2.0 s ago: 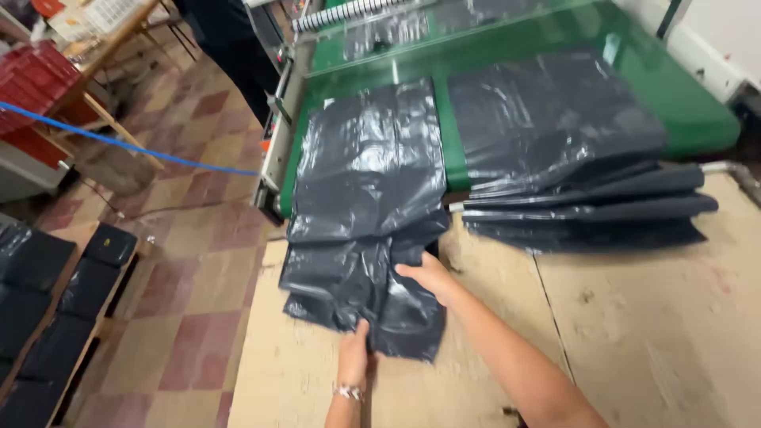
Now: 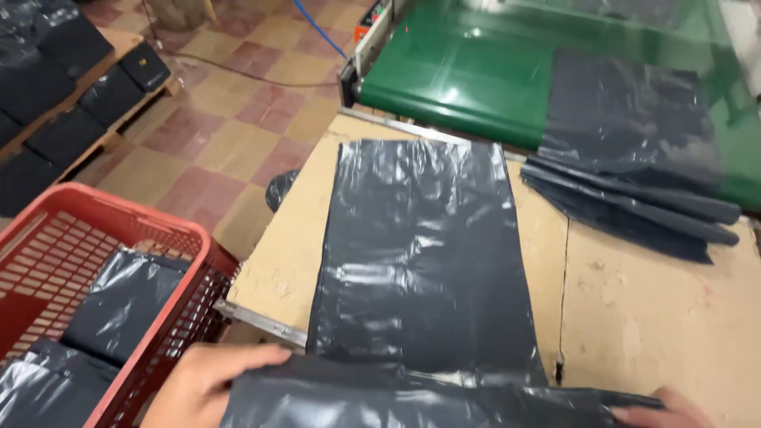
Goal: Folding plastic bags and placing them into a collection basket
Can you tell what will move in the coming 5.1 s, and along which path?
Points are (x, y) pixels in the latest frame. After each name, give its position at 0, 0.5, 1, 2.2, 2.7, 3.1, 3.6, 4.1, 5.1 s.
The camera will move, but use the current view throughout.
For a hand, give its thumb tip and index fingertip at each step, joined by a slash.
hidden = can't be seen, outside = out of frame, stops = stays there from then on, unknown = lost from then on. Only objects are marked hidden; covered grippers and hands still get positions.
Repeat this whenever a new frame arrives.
batch of black plastic bags: (422, 321) (425, 221) (417, 237) (414, 235) (413, 236) (417, 234) (418, 242) (418, 242) (416, 252)
left hand: (260, 395)/(284, 355) (319, 175)/(339, 182) (324, 294)/(336, 283) (319, 292)/(320, 291) (331, 293)/(329, 282) (326, 291)/(326, 275) (325, 309)/(319, 319) (326, 304)/(319, 326) (425, 276)/(416, 255)

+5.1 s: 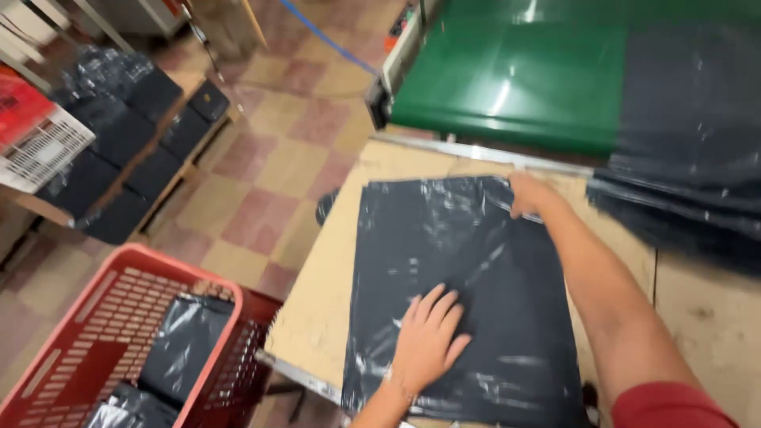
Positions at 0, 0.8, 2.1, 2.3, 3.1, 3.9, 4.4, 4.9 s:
batch of black plastic bags: (461, 291) (458, 340) (432, 342) (431, 331) (379, 315) stops
batch of black plastic bags: (690, 149) (690, 149) (690, 149) (690, 149) (738, 151) outside (692, 289) (692, 282)
left hand: (465, 336)/(454, 309) (374, 292)/(363, 279) (391, 342)/(408, 351) (381, 330)/(385, 321) (627, 341)/(618, 324) outside (519, 311)/(523, 305) (549, 317)/(544, 319)
right hand: (512, 217)/(512, 168) (521, 399)/(510, 353) (451, 416)/(449, 416) (506, 389)/(483, 378) outside outside outside outside

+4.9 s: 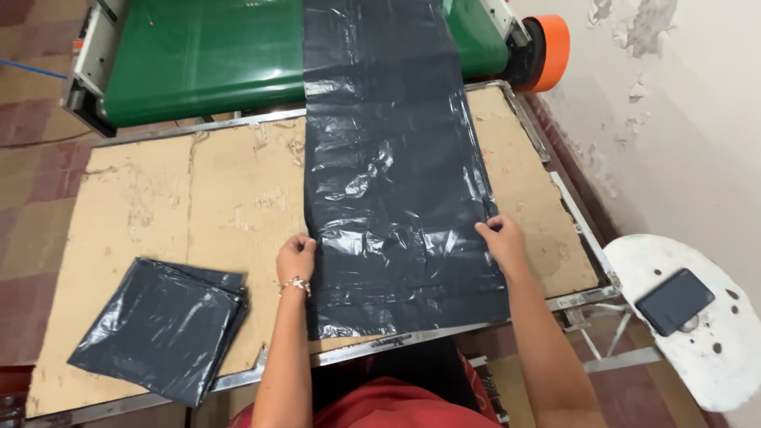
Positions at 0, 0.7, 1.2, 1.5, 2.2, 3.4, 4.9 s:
batch of black plastic bags: (395, 172) (392, 178) (376, 214) (376, 247) (370, 172) (374, 173) (385, 225)
left hand: (312, 241)/(312, 244) (334, 242)/(335, 241) (294, 303)/(264, 311) (272, 334)/(259, 307) (305, 262)/(287, 279) (296, 286)/(294, 292) (316, 207)/(321, 188)
right hand: (476, 227)/(488, 225) (478, 234)/(492, 217) (520, 279)/(508, 269) unknown

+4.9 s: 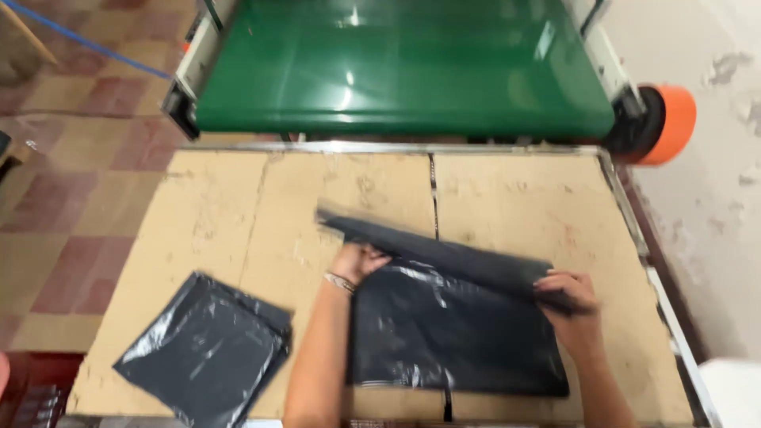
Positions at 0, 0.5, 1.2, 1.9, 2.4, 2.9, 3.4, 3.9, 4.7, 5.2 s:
batch of black plastic bags: (208, 347) (208, 347) (208, 347) (208, 347) (208, 347) (208, 347) (232, 341) (171, 364) hidden hidden
batch of black plastic bags: (452, 309) (451, 324) (453, 329) (489, 357) (522, 348) (501, 347) (421, 326) (383, 334) (197, 348) (201, 334)
left hand: (372, 252)/(380, 232) (341, 341)/(333, 307) (354, 395)/(349, 379) (464, 321)/(460, 345) (473, 299)/(450, 284) (414, 355)/(399, 347) (172, 316)/(160, 319) (148, 362)/(180, 359) (114, 357)/(102, 348) (192, 334)/(144, 317)
right hand: (532, 291)/(544, 285) (575, 372)/(544, 348) (562, 408)/(546, 399) outside (554, 401)/(528, 405) (529, 353)/(520, 311) (455, 332)/(459, 322) (408, 328)/(415, 305) (251, 361)/(277, 320) outside/(176, 427)

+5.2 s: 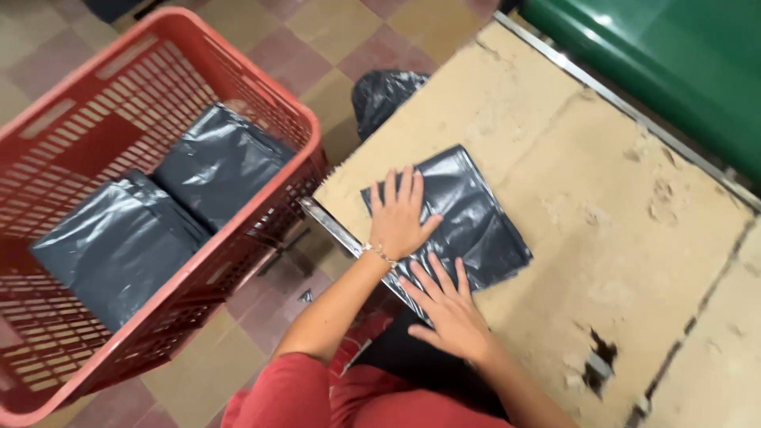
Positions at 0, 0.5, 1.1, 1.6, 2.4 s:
batch of black plastic bags: (458, 220) (452, 248) (28, 254) (126, 259) (110, 249)
left hand: (442, 211)/(419, 168) (454, 207)/(453, 182) (2, 134)/outside (121, 184)/(106, 183) (127, 188)/(114, 187)
right hand: (408, 327)/(401, 278) (494, 249)/(522, 217) (122, 236)/(105, 192) (184, 237)/(165, 208) (141, 303)/(114, 315)

